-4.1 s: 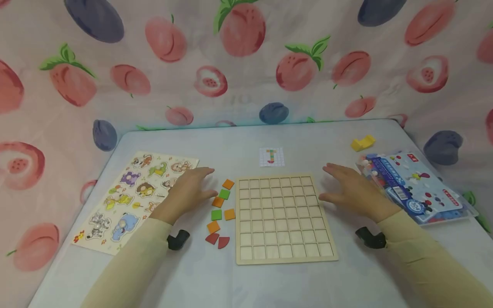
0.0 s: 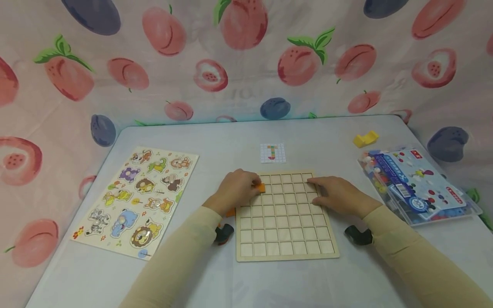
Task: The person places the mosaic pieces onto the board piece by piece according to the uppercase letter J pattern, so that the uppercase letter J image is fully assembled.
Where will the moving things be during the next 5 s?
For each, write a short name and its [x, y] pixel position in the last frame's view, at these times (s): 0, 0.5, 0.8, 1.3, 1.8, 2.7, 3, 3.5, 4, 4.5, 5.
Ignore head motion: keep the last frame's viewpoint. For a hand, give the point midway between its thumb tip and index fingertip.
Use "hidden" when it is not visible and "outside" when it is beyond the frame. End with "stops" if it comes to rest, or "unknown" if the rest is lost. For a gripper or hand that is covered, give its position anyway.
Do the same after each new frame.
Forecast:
left hand: [261, 187] [265, 188] [265, 188] [267, 188] [268, 189] [266, 187] [258, 185] [240, 185] [230, 188] [228, 191] [227, 190]

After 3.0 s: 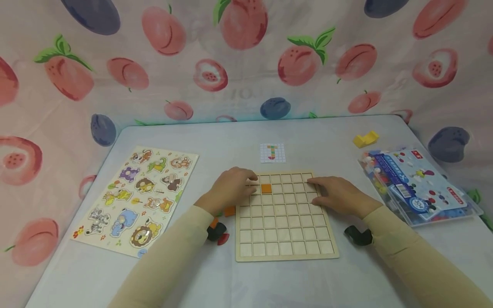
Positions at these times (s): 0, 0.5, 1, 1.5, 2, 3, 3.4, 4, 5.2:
left hand: [258, 185] [240, 185] [230, 188] [227, 190] [226, 190] [220, 189] stops

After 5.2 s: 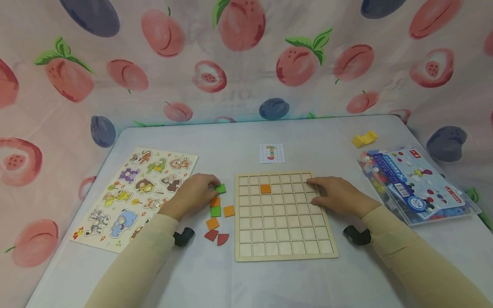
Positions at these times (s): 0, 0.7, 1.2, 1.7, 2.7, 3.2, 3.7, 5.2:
green square tile: [220, 188] [229, 186] [237, 186] [247, 186] [265, 187] [268, 189] [270, 189] [275, 190]
left hand: [220, 189] [229, 187] [236, 186] [247, 186] [265, 187] [269, 188] [271, 189] [275, 189]

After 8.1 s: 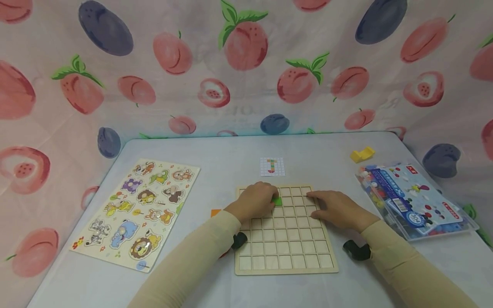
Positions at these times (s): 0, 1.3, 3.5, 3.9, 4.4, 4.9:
left hand: [277, 200] [253, 199] [235, 196] [233, 200] [231, 204] [229, 208]

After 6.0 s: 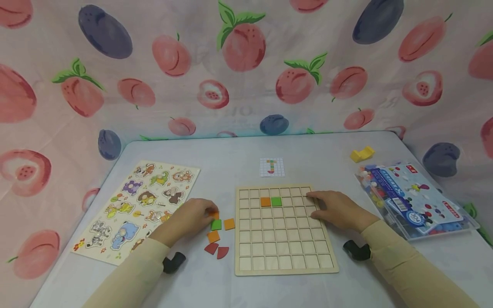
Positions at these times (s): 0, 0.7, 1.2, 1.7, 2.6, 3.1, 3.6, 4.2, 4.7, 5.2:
orange square tile: [216, 215] [215, 213] [217, 211] [219, 211] [229, 206] [240, 202] [253, 200] [266, 199] [272, 199] [275, 200]
left hand: [218, 216] [218, 213] [220, 212] [222, 211] [232, 205] [244, 201] [257, 199] [267, 197] [275, 199] [277, 199]

